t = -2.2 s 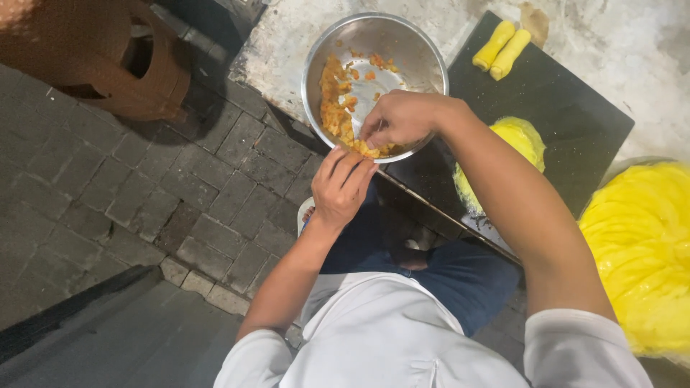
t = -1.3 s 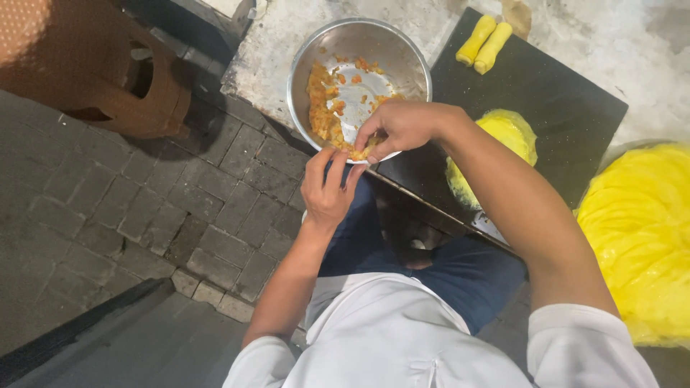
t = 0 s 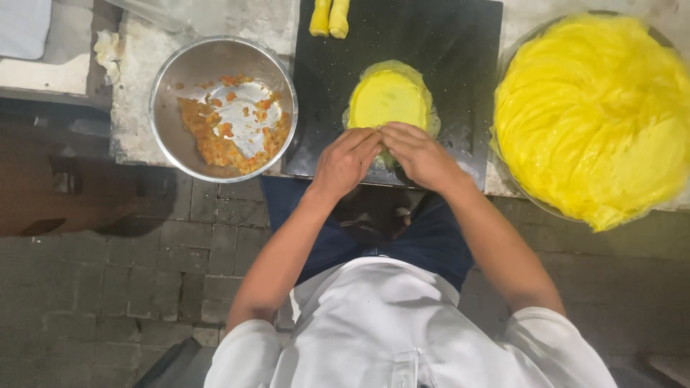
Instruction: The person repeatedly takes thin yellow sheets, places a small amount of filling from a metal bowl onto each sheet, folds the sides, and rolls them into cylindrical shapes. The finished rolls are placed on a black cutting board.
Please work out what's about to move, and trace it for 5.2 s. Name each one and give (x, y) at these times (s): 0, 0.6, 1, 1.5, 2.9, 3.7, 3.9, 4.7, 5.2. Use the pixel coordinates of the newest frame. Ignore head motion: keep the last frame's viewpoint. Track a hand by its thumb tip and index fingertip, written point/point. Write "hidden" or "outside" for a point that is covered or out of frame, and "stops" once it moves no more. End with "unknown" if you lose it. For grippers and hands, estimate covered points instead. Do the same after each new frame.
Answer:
left hand: (379, 147)/(381, 136) (394, 160)/(398, 139) (392, 156)/(398, 137) (402, 155)/(400, 141) (370, 152)/(373, 146) (386, 163)/(381, 161) (381, 163)/(379, 161) (384, 156)/(382, 157) (388, 151)/(383, 152)
right hand: (390, 149)/(374, 135) (399, 155)/(400, 140) (408, 156)/(402, 143) (407, 156)/(412, 145) (409, 154)/(410, 146) (396, 162)/(400, 158) (403, 173)/(404, 167) (413, 152)/(409, 148) (398, 161)/(404, 156)

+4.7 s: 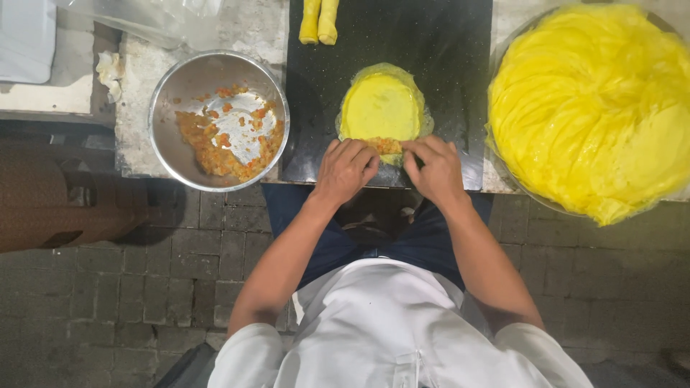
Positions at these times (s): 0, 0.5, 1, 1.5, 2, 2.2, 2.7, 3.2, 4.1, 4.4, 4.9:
thin yellow wrapper sheet: (383, 112) (383, 110) (381, 104) (382, 101) (382, 107) (381, 107) (380, 103) (380, 102) (384, 102) (384, 99) (388, 97)
left hand: (376, 156)/(374, 157) (379, 151)/(374, 151) (372, 119)/(371, 120) (383, 136)/(383, 120) (348, 142)/(345, 125) (344, 143)/(344, 137) (366, 137)/(366, 131) (375, 146)/(379, 141) (369, 144)/(380, 120) (375, 127)/(380, 105) (379, 113)/(374, 99)
right hand: (405, 151)/(401, 146) (391, 160)/(396, 155) (402, 122)/(404, 123) (390, 139)/(381, 121) (417, 146)/(419, 134) (419, 145)/(421, 141) (390, 143)/(393, 136) (386, 149)/(388, 138) (381, 137)/(379, 101) (384, 119)/(383, 88) (393, 131)/(400, 107)

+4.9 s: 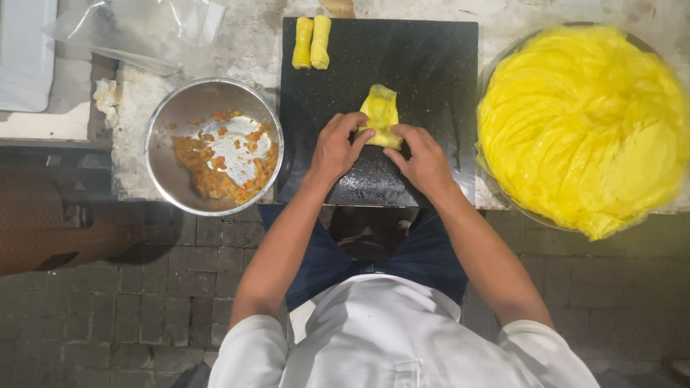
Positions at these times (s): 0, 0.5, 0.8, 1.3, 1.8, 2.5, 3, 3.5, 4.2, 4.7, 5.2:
thin yellow wrapper sheet: (381, 120) (378, 109) (380, 109) (381, 102) (381, 103) (374, 162) (374, 158) (372, 159) (373, 150) (358, 161) (350, 35)
left hand: (372, 134)/(367, 121) (383, 145)/(380, 136) (374, 122)/(373, 117) (381, 125)/(377, 109) (377, 116)/(375, 97) (364, 164)/(361, 157) (370, 176)/(363, 151) (371, 173)/(368, 153) (361, 164)/(364, 143) (344, 166)/(347, 141) (325, 165)/(315, 145)
right hand: (386, 151)/(393, 129) (386, 121)/(387, 119) (382, 129)/(389, 117) (388, 105)/(391, 101) (386, 115)/(383, 100) (381, 159)/(381, 152) (391, 184)/(412, 149) (389, 179)/(410, 141) (377, 155)/(374, 133) (360, 170)/(351, 147) (349, 43)/(359, 19)

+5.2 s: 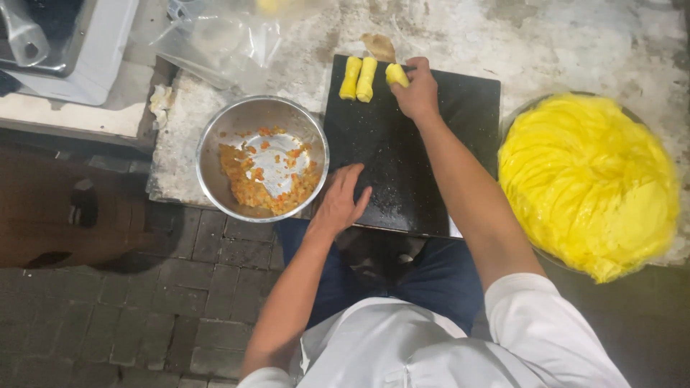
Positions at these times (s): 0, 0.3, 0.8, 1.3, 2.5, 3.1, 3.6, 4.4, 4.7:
thin yellow wrapper sheet: (397, 78) (379, 81) stops
thin yellow wrapper sheet: hidden hidden hidden (661, 224) (654, 214) (647, 214) outside (470, 202) (414, 201)
left hand: (369, 186)/(363, 166) (367, 186)/(363, 167) (367, 185)/(364, 169) (369, 187)/(368, 168) (383, 188)/(379, 168) (383, 189)/(381, 170) (384, 192)/(381, 175) (441, 200)/(441, 167) (393, 187)/(389, 170)
right hand: (396, 84)/(407, 66) (376, 79)/(385, 68) (379, 81)/(386, 72) (378, 124)/(397, 87) (675, 179)/(669, 184) (675, 195)/(688, 185) outside (510, 192)/(505, 173) (454, 192)/(451, 179)

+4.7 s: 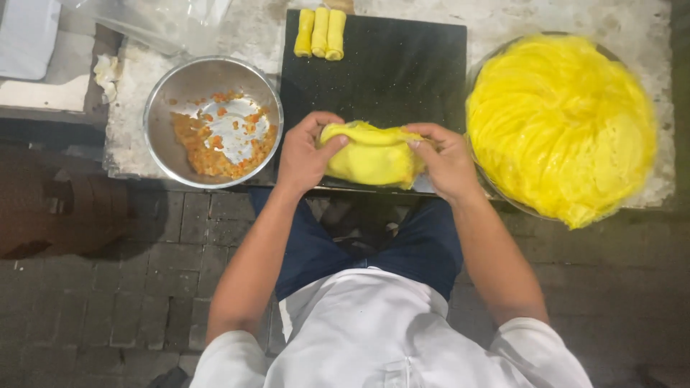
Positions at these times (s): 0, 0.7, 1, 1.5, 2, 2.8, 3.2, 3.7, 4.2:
thin yellow wrapper sheet: (372, 153) (374, 116) stops
portion of orange filling: hidden hidden hidden hidden (264, 157) (240, 163) (233, 164) (229, 143) (368, 130)
left hand: (346, 138)/(340, 119) (358, 85)/(358, 65) (364, 160)/(365, 142) (252, 188)/(237, 183) (235, 180)/(218, 181) (235, 179)/(218, 179) (234, 179)/(215, 179) (230, 180)/(213, 179) (309, 181)/(308, 173)
right hand: (413, 140)/(409, 127) (416, 95)/(413, 86) (378, 171)/(380, 155) (260, 136)/(251, 135) (255, 141)/(259, 143) (249, 160)/(244, 164) (241, 168)/(236, 166) (224, 140)/(212, 141) (375, 121)/(363, 117)

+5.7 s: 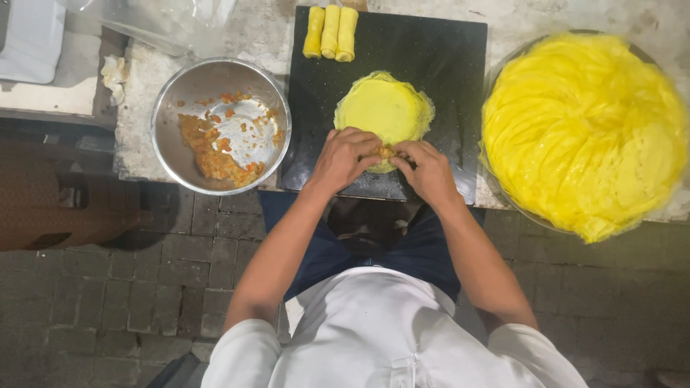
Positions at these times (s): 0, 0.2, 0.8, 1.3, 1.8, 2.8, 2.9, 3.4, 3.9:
left hand: (380, 160)/(382, 145) (383, 162)/(387, 145) (395, 161)/(400, 150) (366, 161)/(367, 147) (348, 159)/(349, 156) (364, 155)/(363, 152) (362, 148)/(361, 145) (366, 142)/(369, 138) (361, 144)/(368, 132)
right hand: (393, 160)/(395, 148) (393, 159)/(394, 147) (396, 157)/(395, 153) (416, 137)/(412, 128) (269, 122)/(263, 120) (384, 153)/(383, 150) (385, 146)/(386, 143) (387, 137)/(386, 128) (384, 149)/(378, 136)

